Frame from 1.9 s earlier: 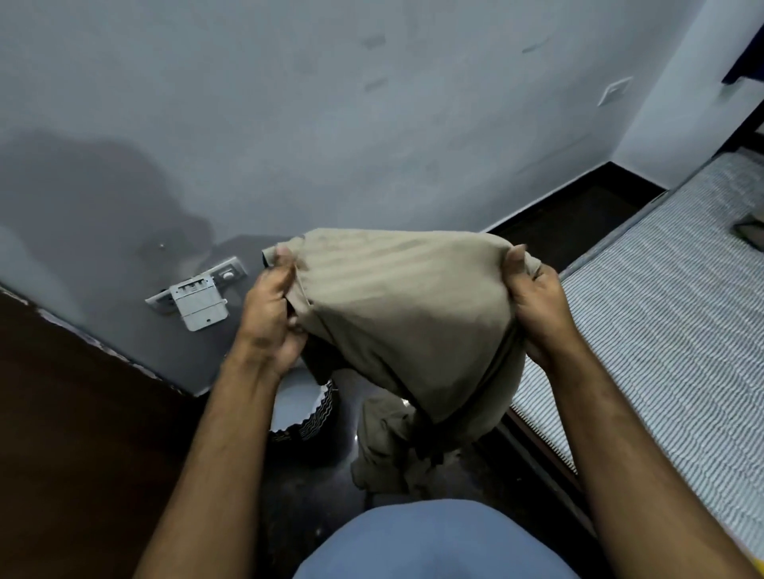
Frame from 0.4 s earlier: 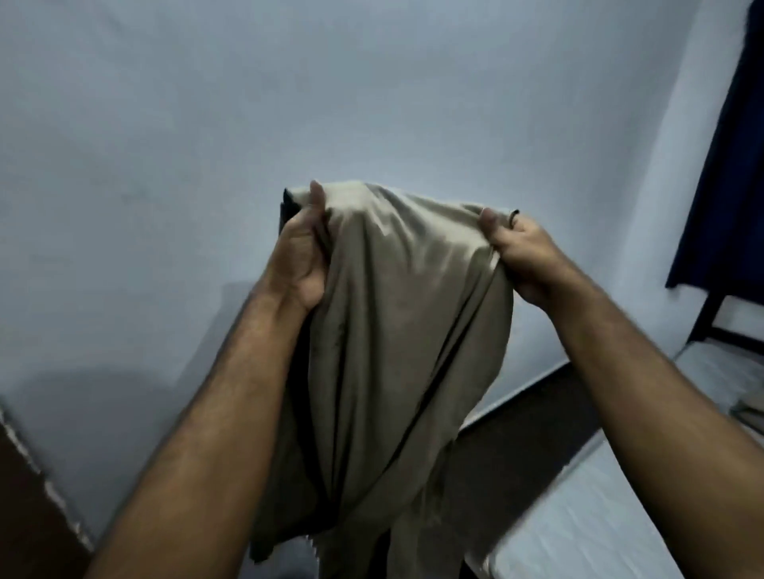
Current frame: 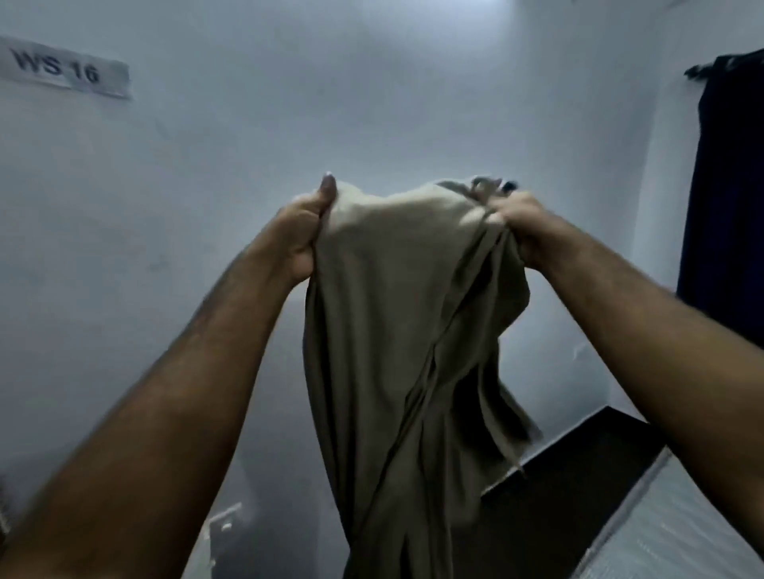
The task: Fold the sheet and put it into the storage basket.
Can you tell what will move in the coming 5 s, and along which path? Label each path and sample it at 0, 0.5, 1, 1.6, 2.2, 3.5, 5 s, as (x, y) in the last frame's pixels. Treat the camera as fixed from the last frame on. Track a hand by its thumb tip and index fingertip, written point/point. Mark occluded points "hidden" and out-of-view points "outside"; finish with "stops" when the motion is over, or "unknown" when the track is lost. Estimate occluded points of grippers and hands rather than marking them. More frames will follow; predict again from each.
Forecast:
khaki bed sheet: (406, 358) (407, 350) (408, 356) (382, 396) (403, 449) (399, 497) (422, 491)
left hand: (338, 186)/(358, 202) (373, 171)/(371, 175) (337, 180)/(367, 193) (346, 231)/(359, 235) (320, 296)/(356, 305) (356, 360)/(357, 357) (324, 377)/(390, 403)
right hand: (469, 202)/(464, 208) (467, 196)/(459, 212) (507, 196)/(476, 217) (473, 298)/(460, 299) (467, 316)/(449, 330) (459, 417)/(460, 430) (554, 363)/(546, 392)

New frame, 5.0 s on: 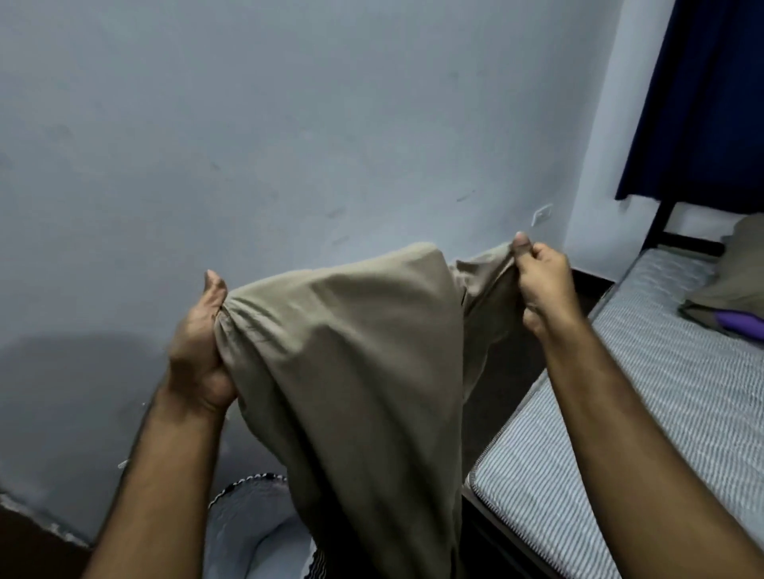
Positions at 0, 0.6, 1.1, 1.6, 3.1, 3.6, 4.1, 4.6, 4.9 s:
khaki bed sheet: (370, 382) (358, 416) (356, 430) (359, 418) (375, 403) (383, 419) (394, 425) (380, 406) (365, 430)
left hand: (235, 280)/(325, 298) (228, 283)/(329, 287) (261, 286)/(335, 306) (204, 321)/(281, 320) (378, 331)/(385, 321) (350, 279)/(367, 280) (310, 370)/(358, 369) (245, 331)/(289, 312) (302, 339)/(335, 326)
right hand: (511, 227)/(501, 261) (453, 287)/(452, 313) (464, 324)/(409, 329) (424, 271)/(405, 267) (374, 195)/(348, 238) (426, 269)/(426, 284) (419, 254)/(407, 262) (454, 270)/(447, 272) (446, 263)/(428, 271)

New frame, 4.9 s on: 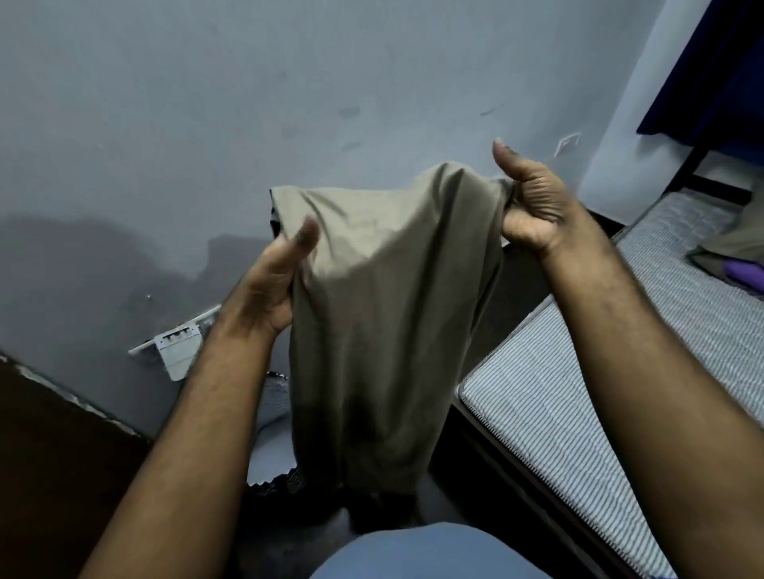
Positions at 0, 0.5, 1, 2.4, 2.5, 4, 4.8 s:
khaki bed sheet: (382, 322) (375, 326) (386, 357) (763, 534) outside outside (740, 436)
left hand: (328, 216)/(357, 217) (335, 258)/(318, 238) (331, 314)/(317, 288) (708, 351)/outside (707, 350)/outside outside (682, 352)/(713, 286)
right hand: (486, 156)/(463, 165) (459, 205)/(464, 229) (434, 306)/(433, 259) outside outside outside outside

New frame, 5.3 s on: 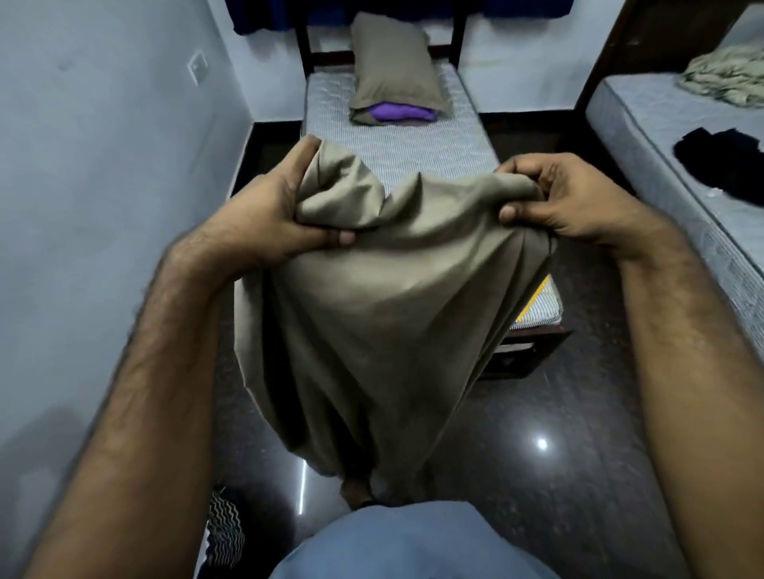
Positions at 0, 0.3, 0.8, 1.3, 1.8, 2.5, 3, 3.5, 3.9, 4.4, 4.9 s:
khaki bed sheet: (382, 310) (390, 317) (400, 233) (391, 155) (392, 146) (395, 259) (390, 292) (391, 288) (396, 305) (402, 296) (415, 294)
left hand: (357, 240)/(336, 177) (378, 234)/(342, 184) (354, 160)/(302, 104) (349, 79)/(311, 15) (338, 62)/(319, 22) (334, 276)/(343, 275) (346, 312)/(353, 307) (366, 270)/(367, 269) (393, 289)/(392, 274) (407, 270)/(393, 263) (407, 266)/(389, 273)
right hand: (495, 216)/(486, 201) (493, 223)/(485, 213) (491, 154)/(488, 142) (475, 72)/(473, 62) (466, 54)/(461, 42) (464, 281)/(446, 275) (445, 311)/(436, 312) (431, 264)/(426, 264) (419, 267)/(423, 275) (441, 263)/(438, 270) (448, 251)/(450, 271)

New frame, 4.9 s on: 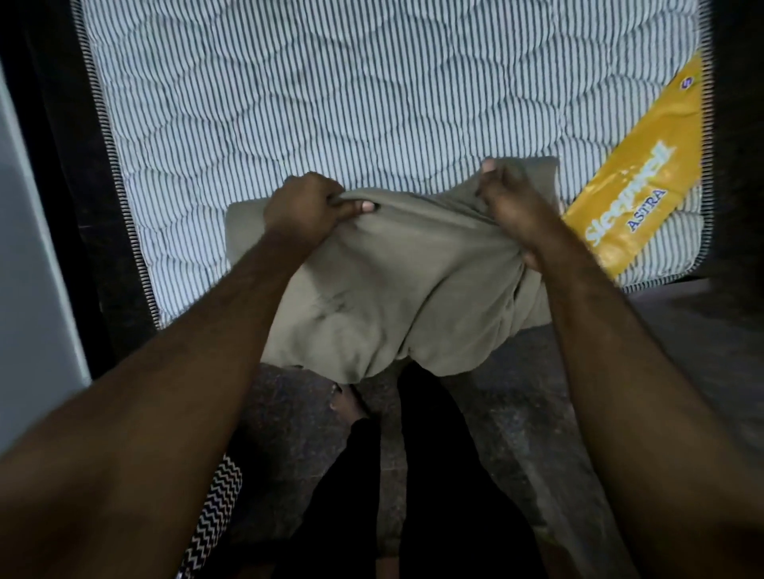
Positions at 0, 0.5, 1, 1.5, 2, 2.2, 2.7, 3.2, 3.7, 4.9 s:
khaki bed sheet: (400, 275) (416, 269) (402, 268) (353, 316) outside outside hidden hidden hidden hidden
left hand: (375, 203)/(334, 219) (312, 224)/(307, 208) (341, 280)/(289, 280) (204, 308)/(246, 305) unknown
right hand: (485, 152)/(481, 184) (556, 156)/(542, 187) (470, 235)/(532, 224) (476, 282)/(449, 276) outside/(433, 439) unknown

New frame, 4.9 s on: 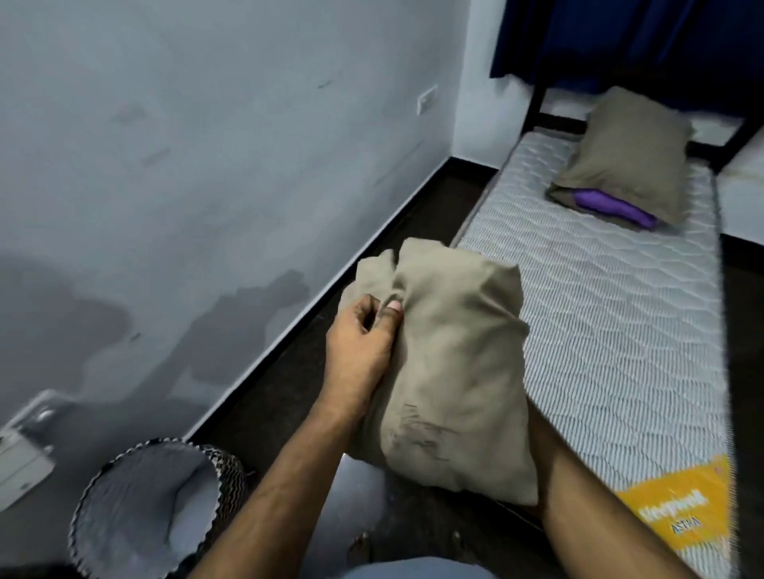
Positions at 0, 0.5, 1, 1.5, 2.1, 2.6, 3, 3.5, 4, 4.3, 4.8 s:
khaki bed sheet: (444, 364) (479, 400) (482, 418) (449, 434) (231, 442) (30, 524) (24, 541) (96, 516) (88, 508) (105, 507) (131, 504)
left hand: (396, 299)/(382, 330) (379, 286)/(380, 314) (440, 343)/(457, 363) (376, 326)/(393, 361) (128, 422)/(158, 412) outside outside/(8, 553) (68, 540)/(72, 539) (54, 543)/(49, 547) (92, 539)/(89, 536) (113, 532)/(125, 517)

